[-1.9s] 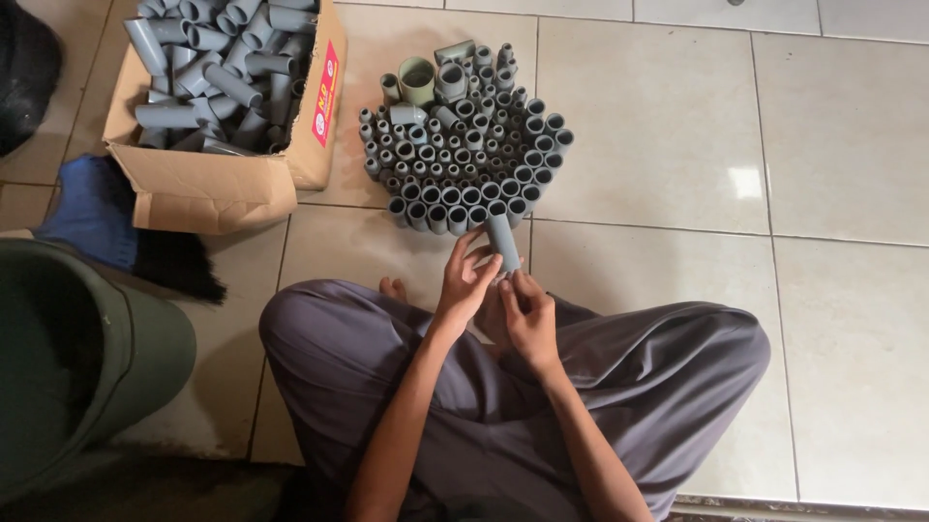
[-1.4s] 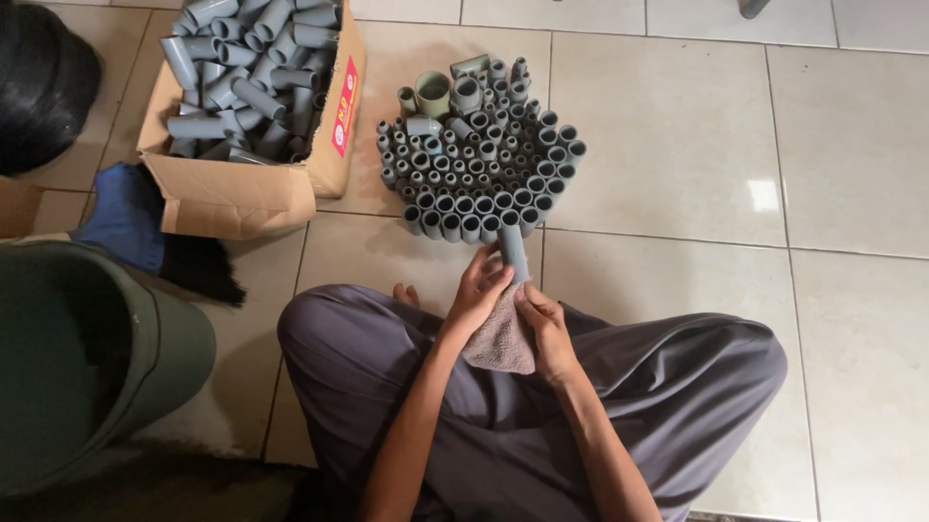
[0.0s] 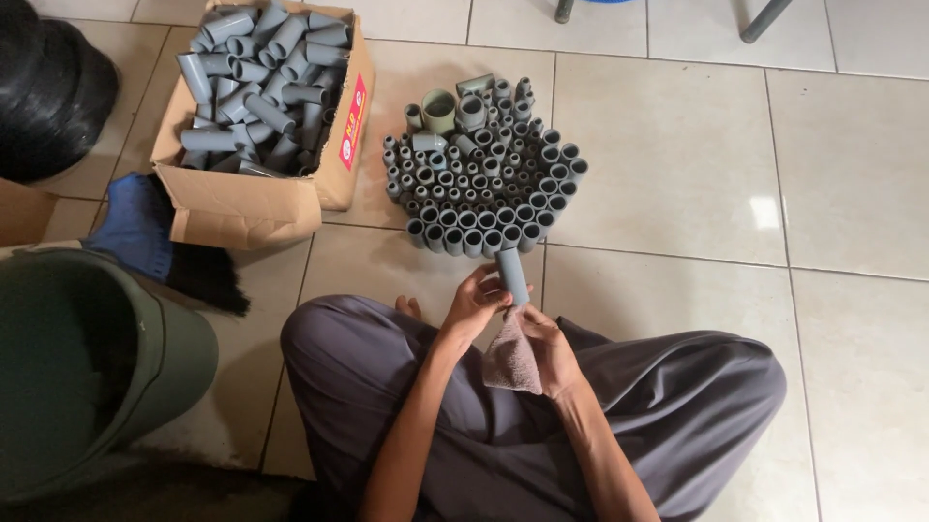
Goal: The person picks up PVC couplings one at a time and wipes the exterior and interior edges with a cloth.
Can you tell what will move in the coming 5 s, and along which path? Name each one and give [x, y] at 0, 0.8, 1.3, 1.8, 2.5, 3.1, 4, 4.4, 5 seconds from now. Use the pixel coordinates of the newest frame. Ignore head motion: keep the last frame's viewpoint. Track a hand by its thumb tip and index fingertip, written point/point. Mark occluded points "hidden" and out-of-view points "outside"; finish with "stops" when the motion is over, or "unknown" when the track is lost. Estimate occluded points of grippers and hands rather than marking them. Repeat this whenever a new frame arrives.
gray PVC coupling: [512, 276] [499, 279] [521, 283] [518, 284] [516, 284] [393, 193] [404, 219] stops
pinkish-brown cloth: [511, 357] [502, 356] [502, 353] [505, 355] [511, 357] [518, 337] stops
left hand: [521, 294]/[513, 263] [509, 286]/[499, 267] [527, 301]/[519, 282] [522, 302]/[521, 276] [542, 309]/[531, 281] [416, 213]/[396, 188] [395, 223]/[389, 203] [391, 220]/[384, 202] [396, 186]/[388, 188]
right hand: [515, 322]/[505, 308] [519, 303]/[516, 310] [524, 306]/[530, 313] [519, 299]/[510, 314] [506, 309]/[495, 322] [508, 311]/[524, 293] [504, 309]/[517, 285] [506, 308]/[518, 287] [526, 303]/[530, 296]

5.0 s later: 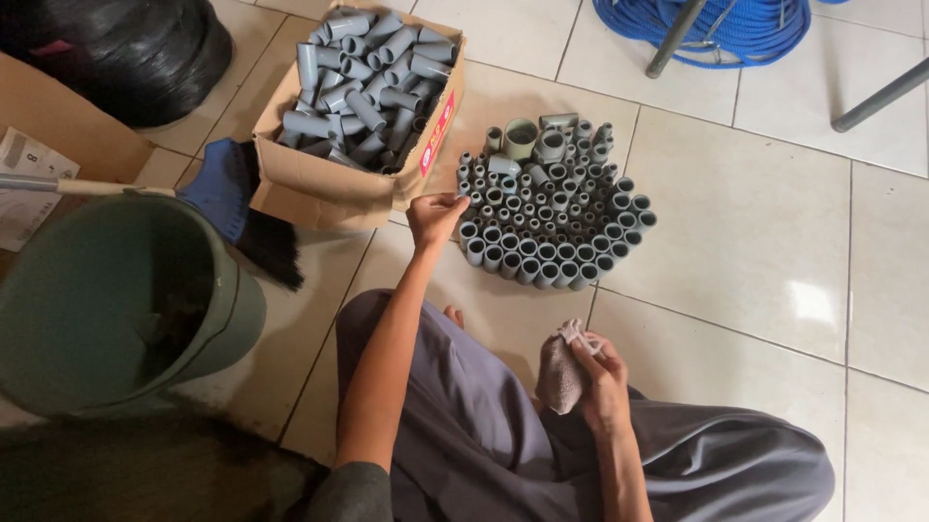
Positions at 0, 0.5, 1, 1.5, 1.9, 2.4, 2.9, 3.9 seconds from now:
pinkish-brown cloth: [562, 368] [614, 350] [616, 361] [614, 365] [612, 357] [585, 359] [572, 382] [559, 378]
gray PVC coupling: hidden hidden hidden hidden [379, 78] [540, 304] [567, 339] [547, 320]
left hand: [467, 200]/[458, 200] [475, 201]/[466, 193] [396, 137]/[393, 125] [410, 129]/[395, 106] [388, 88]/[373, 65] [534, 291]/[536, 278] [572, 324]/[571, 315] [544, 309]/[546, 297]
right hand: [574, 340]/[578, 334] [639, 351]/[653, 361] [642, 361]/[642, 338] [629, 372]/[638, 346] [639, 341]/[638, 331] [605, 340]/[602, 324] [588, 332]/[619, 320] [557, 341]/[556, 336]

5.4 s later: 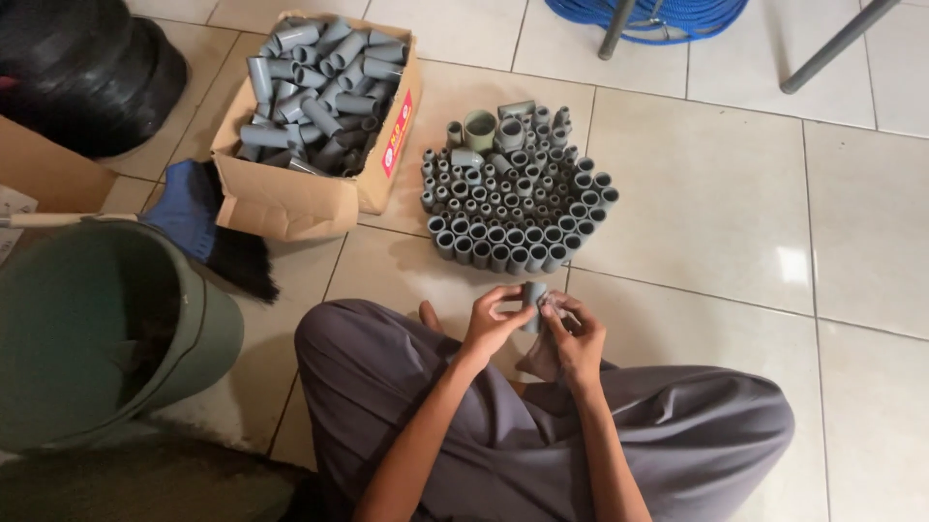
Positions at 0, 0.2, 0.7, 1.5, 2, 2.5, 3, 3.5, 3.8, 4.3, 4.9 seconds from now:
pinkish-brown cloth: [543, 349] [540, 349] [543, 359] [542, 357] [543, 358] [554, 315] [541, 354] [541, 359] [540, 361] [538, 350] [535, 350]
gray PVC coupling: hidden hidden hidden hidden hidden hidden [348, 90] [369, 139] [366, 148] stops
left hand: [535, 308]/[522, 289] [534, 304]/[524, 294] [388, 212]/[363, 152] [371, 194]/[360, 188] [373, 148]/[345, 140] [376, 77]/[358, 43] [353, 126]/[358, 107] [387, 177]/[376, 181] [540, 304]/[531, 287] [528, 305]/[519, 281] [535, 314]/[526, 296]

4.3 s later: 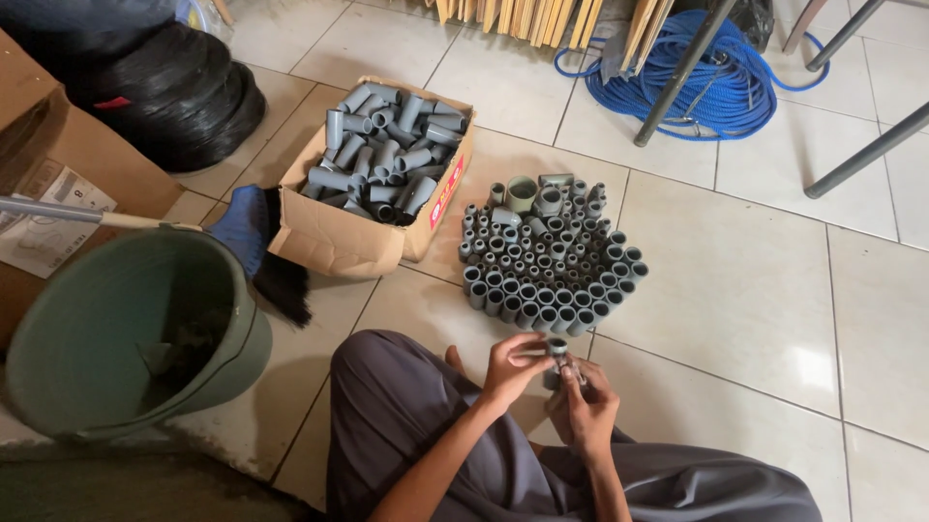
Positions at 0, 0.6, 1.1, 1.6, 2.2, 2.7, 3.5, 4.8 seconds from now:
left hand: [555, 363]/[547, 338] [560, 373]/[552, 354] [554, 362]/[551, 340] [561, 369]/[555, 346] [568, 385]/[556, 353] [556, 366]/[550, 342] [574, 386]/[567, 364] [569, 369]/[571, 356]
right hand: [566, 371]/[565, 359] [578, 366]/[579, 359] [563, 374]/[568, 372] [566, 367]/[574, 366] [574, 364]/[577, 359] [561, 372]/[570, 368] [581, 364]/[590, 360] [583, 366]/[585, 362]

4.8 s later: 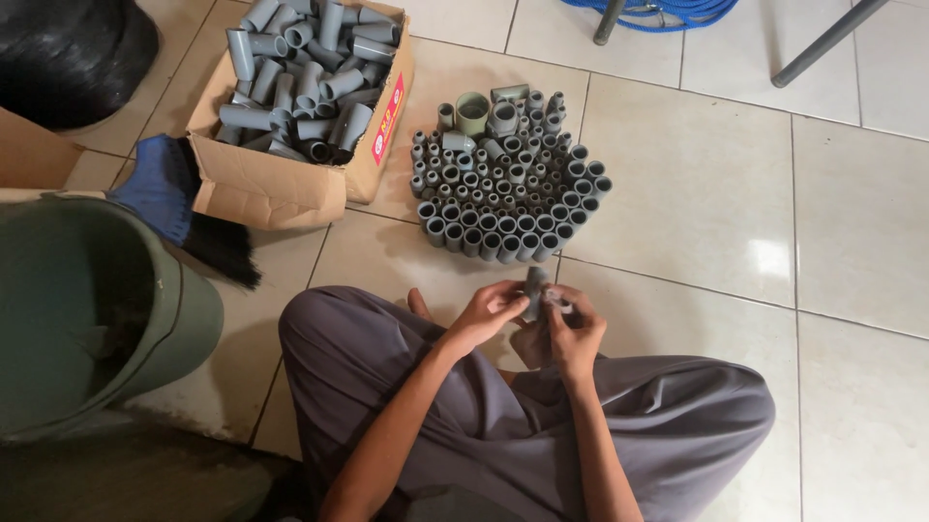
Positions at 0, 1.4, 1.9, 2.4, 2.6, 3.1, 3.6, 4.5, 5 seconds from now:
pinkish-brown cloth: [531, 341] [530, 343] [526, 343] [534, 343] [530, 340] [534, 338] [535, 334] [553, 322] [542, 332]
gray PVC coupling: [533, 293] [532, 302] [526, 292] [535, 305] [530, 293] [535, 301] [529, 298] [535, 290] [525, 272]
left hand: [534, 299]/[536, 286] [536, 308]/[533, 295] [522, 291]/[527, 282] [533, 307]/[539, 295] [530, 298]/[534, 280] [546, 318]/[539, 293] [535, 309]/[544, 279] [528, 303]/[531, 268] [517, 286]/[522, 258]
right hand: [547, 295]/[549, 291] [548, 295]/[550, 292] [532, 300]/[538, 296] [547, 295]/[549, 292] [542, 294]/[545, 291] [547, 297]/[544, 293] [544, 295]/[547, 290] [551, 288]/[550, 287] [532, 307]/[518, 303]

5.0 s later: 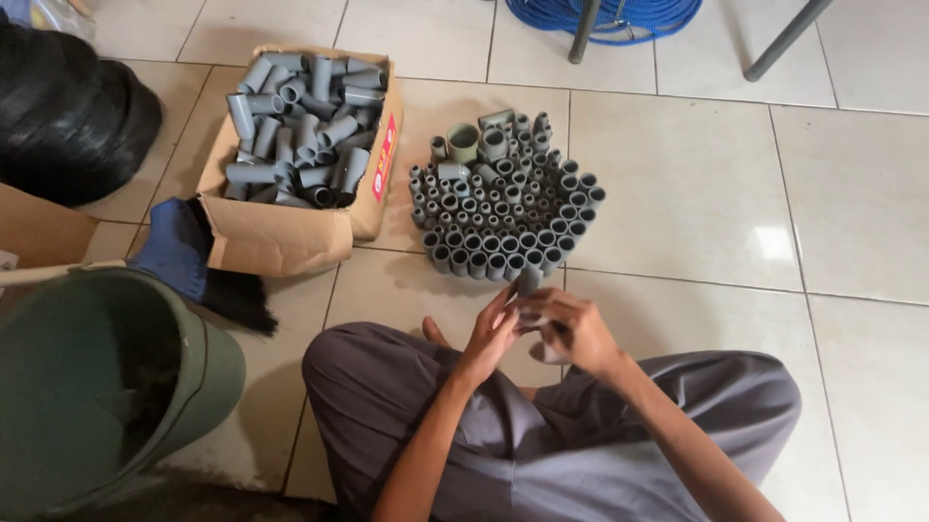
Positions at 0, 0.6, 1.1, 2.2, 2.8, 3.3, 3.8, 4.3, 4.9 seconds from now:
pinkish-brown cloth: [549, 345] [522, 345] [532, 349] [539, 345] stops
gray PVC coupling: [525, 289] [515, 285] [535, 296] [532, 306] [520, 299] [522, 302] [529, 299] [530, 300] [519, 296]
left hand: [519, 303]/[521, 275] [504, 293]/[509, 269] [532, 301]/[534, 279] [536, 310]/[537, 291] [520, 301]/[515, 281] [518, 299]/[515, 304] [535, 311]/[526, 304] [532, 306]/[526, 294] [517, 306]/[508, 300]
right hand: [536, 322]/[523, 320] [528, 313]/[525, 296] [541, 297]/[546, 298] [541, 291]/[541, 296] [528, 298]/[533, 299] [528, 311]/[534, 310] [539, 297]/[541, 299] [541, 302]/[540, 306] [530, 314]/[532, 311]

